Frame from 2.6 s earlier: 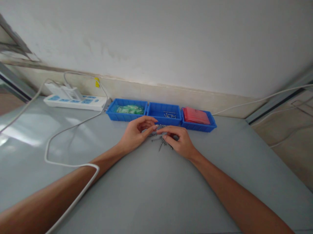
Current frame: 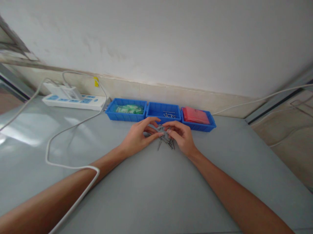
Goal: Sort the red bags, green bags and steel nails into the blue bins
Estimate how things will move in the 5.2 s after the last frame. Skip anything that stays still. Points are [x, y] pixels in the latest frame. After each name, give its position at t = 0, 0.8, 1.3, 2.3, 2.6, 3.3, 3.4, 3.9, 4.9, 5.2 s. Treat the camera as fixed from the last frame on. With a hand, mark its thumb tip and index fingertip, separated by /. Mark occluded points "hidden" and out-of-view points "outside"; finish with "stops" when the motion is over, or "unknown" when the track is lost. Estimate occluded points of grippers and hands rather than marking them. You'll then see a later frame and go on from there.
steel nail: [159, 146] [159, 146] [159, 146] [159, 146] [159, 146] [143, 164] [144, 167] [147, 170] hidden hidden
left hand: [163, 135]/[160, 122] [161, 137]/[160, 137] [164, 145]/[161, 139] [163, 135]/[158, 136] [159, 124]/[155, 127] [160, 125]/[161, 123] [161, 124]/[161, 123] [158, 148]/[162, 132] [159, 141]/[158, 132] [158, 132]/[157, 131]
right hand: [168, 131]/[163, 127] [173, 125]/[173, 112] [172, 127]/[171, 116] [171, 127]/[169, 119] [167, 132]/[163, 125] [163, 139]/[156, 134] [162, 140]/[157, 134] [172, 127]/[168, 117] [170, 129]/[168, 122] [170, 128]/[168, 122]

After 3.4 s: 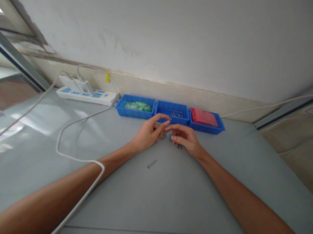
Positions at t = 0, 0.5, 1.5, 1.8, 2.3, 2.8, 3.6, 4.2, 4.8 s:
left hand: [170, 123]/[170, 121] [166, 147]/[170, 131] [166, 139]/[165, 130] [166, 131]/[164, 129] [166, 131]/[164, 127] [161, 132]/[156, 132] [156, 130]/[162, 130] [165, 131]/[165, 128] [166, 130]/[166, 129]
right hand: [171, 138]/[165, 133] [181, 127]/[178, 116] [179, 128]/[177, 121] [179, 128]/[177, 121] [179, 128]/[177, 122] [179, 128]/[177, 122] [179, 128]/[176, 123] [172, 132]/[167, 129] [174, 131]/[168, 130]

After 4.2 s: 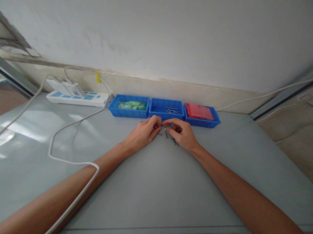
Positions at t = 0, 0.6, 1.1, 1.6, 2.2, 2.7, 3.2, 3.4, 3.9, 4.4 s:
steel nail: hidden hidden hidden hidden hidden hidden hidden [152, 125] [162, 126] [167, 127]
left hand: [160, 128]/[160, 126] [161, 128]/[161, 126] [158, 129]/[154, 130] [158, 126]/[155, 129] [154, 133]/[159, 132] [155, 129]/[155, 125] [148, 133]/[150, 129] [148, 129]/[154, 127] [165, 127]/[159, 120] [166, 125]/[158, 123]
right hand: [167, 129]/[162, 127] [169, 128]/[163, 128] [177, 123]/[172, 113] [179, 123]/[174, 117] [176, 125]/[171, 121] [175, 125]/[171, 120] [175, 125]/[171, 121] [175, 125]/[171, 120] [168, 132]/[162, 125] [171, 127]/[166, 127]

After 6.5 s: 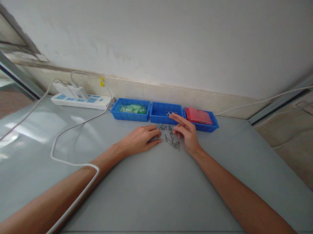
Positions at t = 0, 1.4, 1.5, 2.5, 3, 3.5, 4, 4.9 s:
left hand: [161, 141]/[158, 140] [153, 129]/[152, 128] [152, 129]/[152, 131] [160, 131]/[161, 132] [157, 131]/[160, 129] [156, 131]/[157, 132] [158, 129]/[158, 129] [157, 133]/[157, 130]
right hand: [175, 127]/[171, 114] [174, 128]/[174, 114] [174, 128]/[173, 114] [169, 134]/[163, 132] [174, 128]/[170, 115] [173, 127]/[173, 111] [170, 133]/[163, 124] [172, 131]/[167, 126]

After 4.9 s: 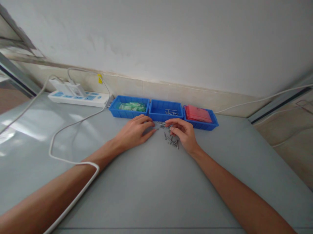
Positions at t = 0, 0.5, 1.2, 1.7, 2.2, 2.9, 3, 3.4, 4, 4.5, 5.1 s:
left hand: [156, 131]/[156, 128] [154, 129]/[155, 131] [155, 130]/[155, 131] [156, 130]/[156, 130] [157, 128]/[156, 129] [162, 139]/[166, 127] [162, 140]/[167, 129] [159, 132]/[163, 132] [158, 128]/[159, 129] [161, 124]/[158, 123] [160, 130]/[163, 125]
right hand: [170, 128]/[166, 124] [170, 128]/[165, 123] [173, 126]/[171, 112] [171, 129]/[165, 121] [167, 134]/[160, 127] [175, 124]/[172, 112] [174, 125]/[172, 110] [172, 128]/[171, 109] [171, 128]/[169, 115] [167, 134]/[162, 128] [172, 127]/[168, 118]

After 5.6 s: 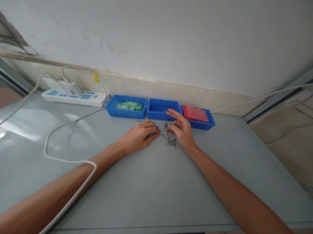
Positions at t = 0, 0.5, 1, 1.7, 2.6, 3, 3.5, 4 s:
steel nail: hidden [159, 132] [160, 128] [167, 112] hidden hidden hidden hidden
steel nail: hidden hidden hidden hidden hidden [156, 127] [158, 129] [165, 111]
left hand: [159, 135]/[160, 136] [158, 132]/[158, 133] [158, 129]/[157, 129] [159, 131]/[157, 131] [157, 132]/[157, 133] [156, 129]/[156, 129] [159, 131]/[156, 129] [156, 133]/[155, 132]
right hand: [170, 127]/[168, 111] [168, 128]/[165, 117] [166, 132]/[160, 128] [172, 125]/[169, 112] [171, 125]/[168, 115] [168, 127]/[165, 118] [164, 133]/[158, 131] [169, 126]/[168, 110]

